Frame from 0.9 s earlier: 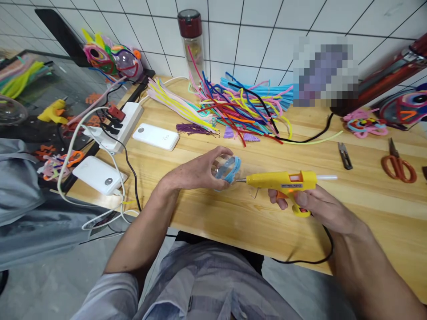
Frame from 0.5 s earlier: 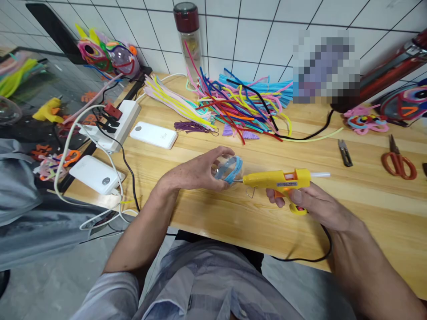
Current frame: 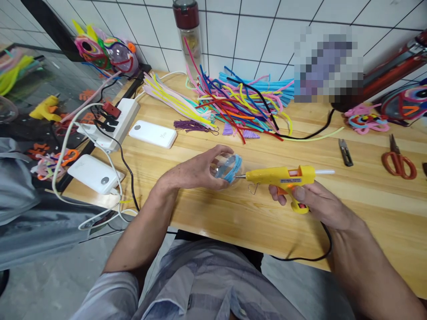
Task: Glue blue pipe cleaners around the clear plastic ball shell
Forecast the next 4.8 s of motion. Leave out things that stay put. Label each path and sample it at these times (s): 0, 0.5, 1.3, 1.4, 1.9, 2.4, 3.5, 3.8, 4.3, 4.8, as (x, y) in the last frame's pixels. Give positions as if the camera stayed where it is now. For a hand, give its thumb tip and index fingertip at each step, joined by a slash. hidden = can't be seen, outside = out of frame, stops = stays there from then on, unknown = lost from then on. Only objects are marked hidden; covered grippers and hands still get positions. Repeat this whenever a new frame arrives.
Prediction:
clear plastic ball shell with blue pipe cleaners: (228, 167) (232, 169) (234, 169) (234, 169) (234, 169) (233, 169) (233, 169) (233, 169) (233, 169) (238, 162)
yellow hot glue gun: (284, 179) (286, 174) (284, 175) (284, 175) (285, 177) (286, 176) (284, 175) (287, 174) (288, 174) (311, 146)
left hand: (228, 186)/(234, 158) (232, 178)/(233, 152) (234, 180)/(234, 153) (234, 180)/(234, 153) (234, 180)/(234, 153) (235, 179)/(233, 154) (234, 180)/(234, 154) (233, 179)/(234, 153) (233, 180)/(233, 153) (247, 180)/(234, 146)
right hand: (292, 188)/(272, 194) (292, 183)/(269, 189) (291, 185)/(267, 191) (291, 186)/(266, 191) (289, 188)/(266, 191) (290, 186)/(267, 189) (289, 185)/(266, 190) (292, 185)/(268, 189) (294, 184)/(271, 188) (280, 171)/(285, 149)

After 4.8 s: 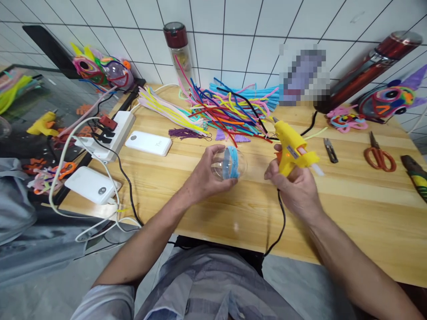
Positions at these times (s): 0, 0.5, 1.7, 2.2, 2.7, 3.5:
clear plastic ball shell with blue pipe cleaners: (229, 164) (237, 170) stops
yellow hot glue gun: (291, 146) (272, 152) (270, 154) stops
left hand: (238, 181)/(225, 150) (247, 189)/(230, 154) (246, 189)/(234, 154) stops
right hand: (265, 171)/(271, 150) (242, 180)/(260, 158) (245, 181)/(257, 163) stops

